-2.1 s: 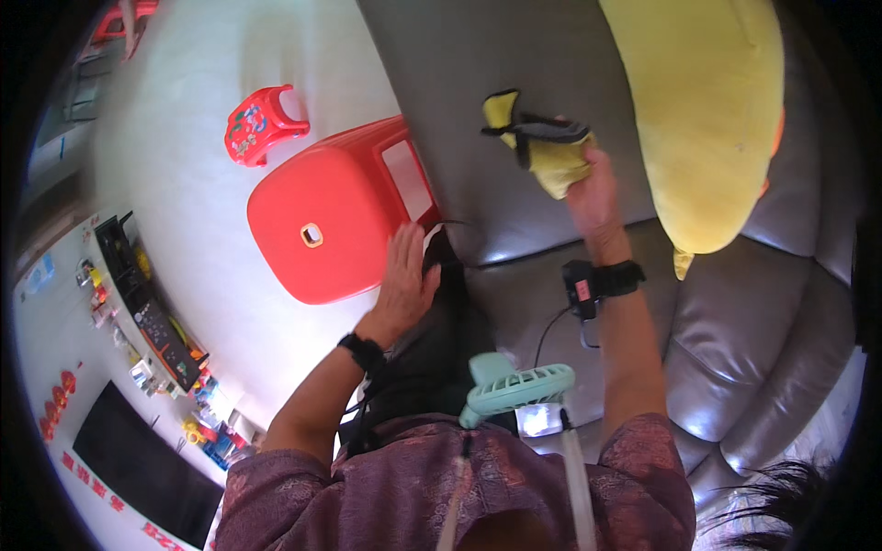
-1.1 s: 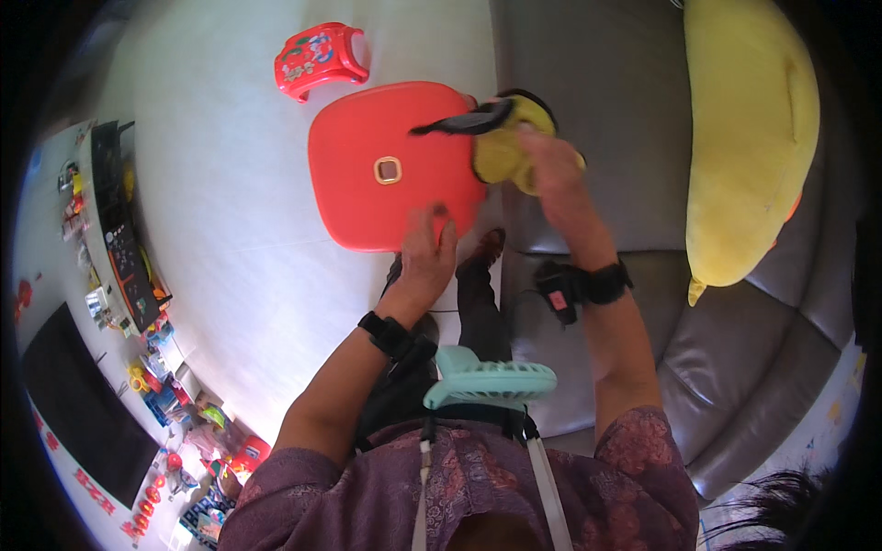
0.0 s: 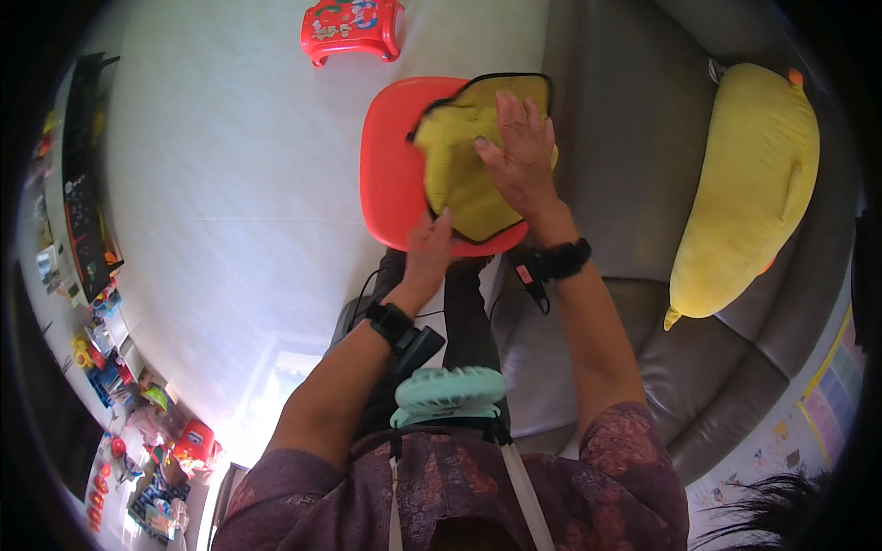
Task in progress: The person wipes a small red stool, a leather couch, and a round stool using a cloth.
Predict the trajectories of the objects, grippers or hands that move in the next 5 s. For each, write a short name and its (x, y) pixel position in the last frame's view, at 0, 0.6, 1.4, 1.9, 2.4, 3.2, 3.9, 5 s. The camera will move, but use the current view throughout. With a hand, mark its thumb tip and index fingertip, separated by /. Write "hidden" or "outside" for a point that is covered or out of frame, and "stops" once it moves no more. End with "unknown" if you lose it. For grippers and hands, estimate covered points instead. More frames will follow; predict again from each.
yellow and gray cleaning cloth: (477, 157) (448, 207) (423, 132) (374, 97) (448, 74) (414, 72) (463, 86) (668, 207)
left hand: (444, 219)/(443, 203) (361, 210)/(389, 206) (323, 144)/(323, 146) (325, 163)/(330, 168) (323, 143)/(324, 139) (324, 144)/(325, 143) (329, 143)/(332, 144) (440, 161)/(430, 120)
right hand: (475, 146)/(496, 107) (457, 234)/(457, 208) (434, 141)/(440, 112) (344, 142)/(334, 112) (390, 71)/(390, 36) (344, 91)/(341, 65) (408, 66)/(421, 41) (691, 205)/(680, 190)

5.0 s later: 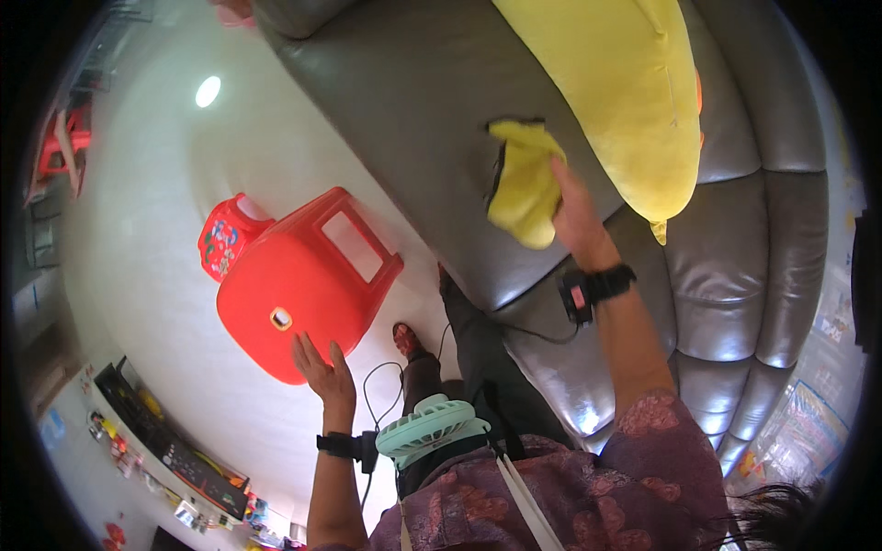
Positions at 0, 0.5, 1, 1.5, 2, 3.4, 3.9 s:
yellow and gray cleaning cloth: (524, 182) (496, 222) (394, 79) (470, 224) (500, 243) (436, 170) (483, 244)
left hand: (331, 342)/(301, 329) (310, 294)/(241, 273) (326, 307)/(251, 278) (328, 304)/(253, 270) (336, 294)/(261, 266) (337, 293)/(284, 283) (339, 287)/(272, 263)
right hand: (542, 155)/(525, 146) (492, 286)/(476, 271) (352, 86)/(341, 70) (460, 280)/(446, 273) (489, 278)/(474, 277) (436, 231)/(438, 228) (466, 285)/(466, 272)

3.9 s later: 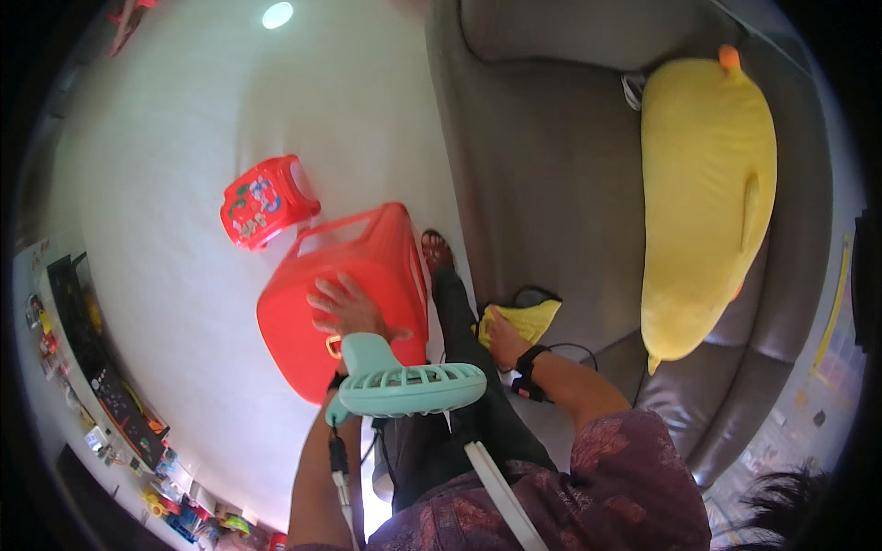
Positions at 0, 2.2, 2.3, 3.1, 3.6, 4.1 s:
yellow and gray cleaning cloth: (524, 318) (461, 242) (451, 220) (478, 332) (492, 398) (535, 368)
left hand: (402, 320)/(335, 266) (323, 316)/(281, 304) (323, 317)/(280, 305) (321, 306)/(277, 295) (327, 299)/(280, 287) (320, 291)/(276, 284)
right hand: (497, 348)/(497, 335) (443, 242)/(445, 237) (440, 224)/(443, 218) (480, 349)/(476, 338) (481, 416)/(482, 412) (534, 392)/(540, 382)

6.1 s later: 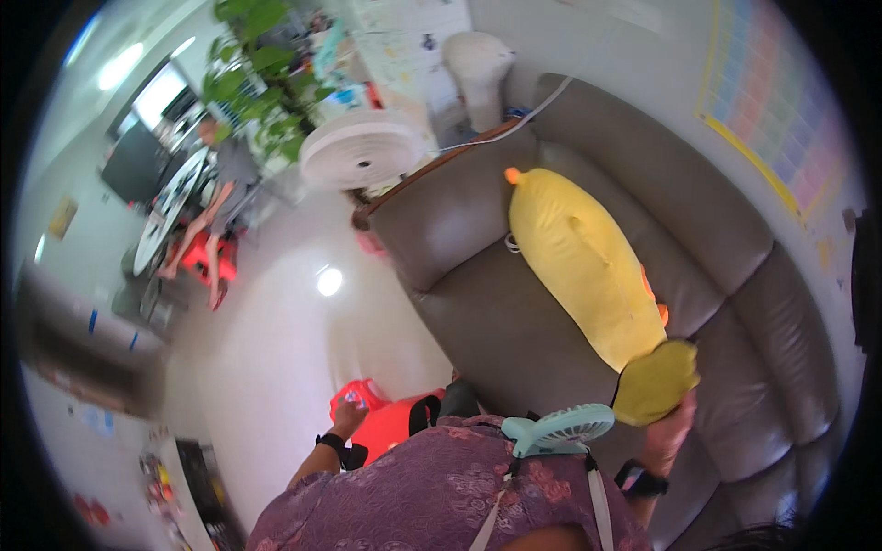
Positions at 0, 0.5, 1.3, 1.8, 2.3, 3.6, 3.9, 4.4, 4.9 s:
yellow and gray cleaning cloth: (655, 383) (585, 225) (595, 263) (580, 351) (576, 361) (583, 102) (606, 107) (759, 233) (762, 253)
left hand: (374, 409)/(366, 405) (370, 309)/(368, 305) (421, 266)/(425, 251) (349, 337)/(346, 335) (397, 269)/(396, 257) (492, 202)/(484, 176) (489, 197)/(482, 171) (494, 193)/(483, 167) (496, 194)/(487, 170)
right hand: (695, 394)/(680, 372) (633, 235)/(615, 210) (584, 240)/(594, 228) (572, 353)/(584, 336) (569, 349)/(581, 342) (550, 92)/(559, 94) (593, 97)/(603, 98) (761, 225)/(767, 225) (758, 240)/(770, 244)

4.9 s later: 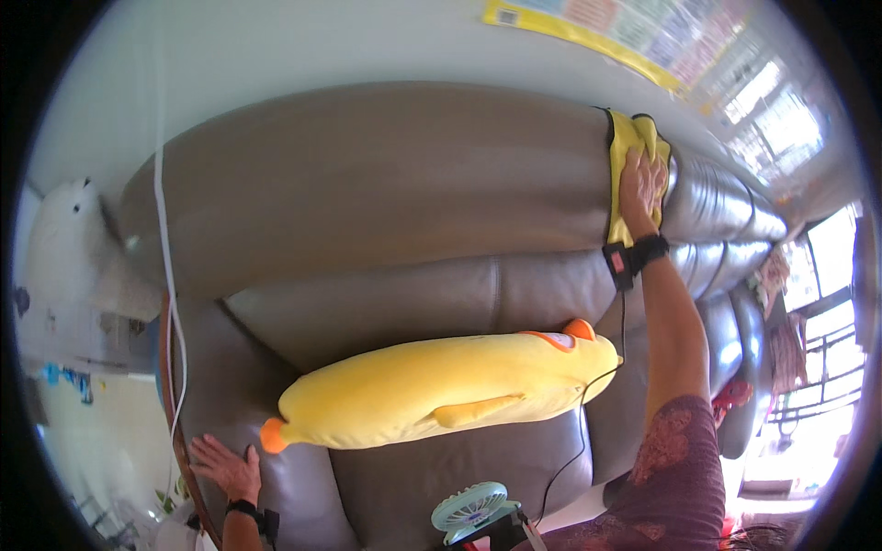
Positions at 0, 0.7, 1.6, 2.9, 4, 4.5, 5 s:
yellow and gray cleaning cloth: (637, 172) (251, 216) (664, 192) (269, 293) (185, 398) (194, 456) outside
left hand: (253, 444)/(207, 430) (256, 445)/(210, 430) (244, 441)/(200, 429) (264, 442)/(217, 428) (258, 444)/(221, 426) outside outside
right hand: (625, 159)/(636, 150) (205, 281)/(204, 257) (644, 200)/(663, 186) (236, 303)/(245, 300) (169, 409)/(168, 388) (205, 488)/(189, 465) outside

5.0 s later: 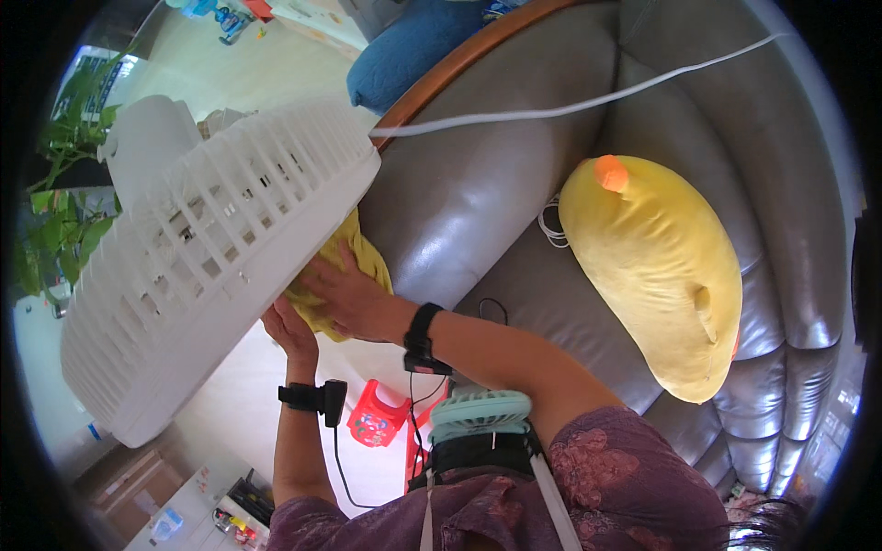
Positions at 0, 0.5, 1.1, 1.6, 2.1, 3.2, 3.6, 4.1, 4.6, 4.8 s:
yellow and gray cleaning cloth: (338, 275) (513, 119) (552, 108) (426, 333) (527, 213) (389, 305) (419, 314) (617, 396) (671, 441) (698, 445)
long yellow plush duck pillow: (659, 269) (659, 269) (659, 269) (659, 269) (659, 269) (659, 269) (659, 269) (659, 269) (667, 301) (662, 318)
left hand: (282, 293)/(265, 277) (358, 269)/(319, 240) (350, 264)/(311, 232) (350, 253)/(310, 225) (357, 245)/(316, 220) (341, 247)/(302, 222) (338, 244)/(303, 221) (497, 265)/(527, 224) (679, 307)/(719, 281) (665, 333)/(692, 323)
right hand: (341, 329)/(322, 312) (500, 125)/(514, 105) (517, 111)/(547, 112) (417, 338)/(421, 324) (525, 223)/(528, 200) (373, 340)/(365, 314) (411, 344)/(411, 325) (645, 409)/(633, 389) (692, 459)/(705, 439) (713, 466)/(723, 436)

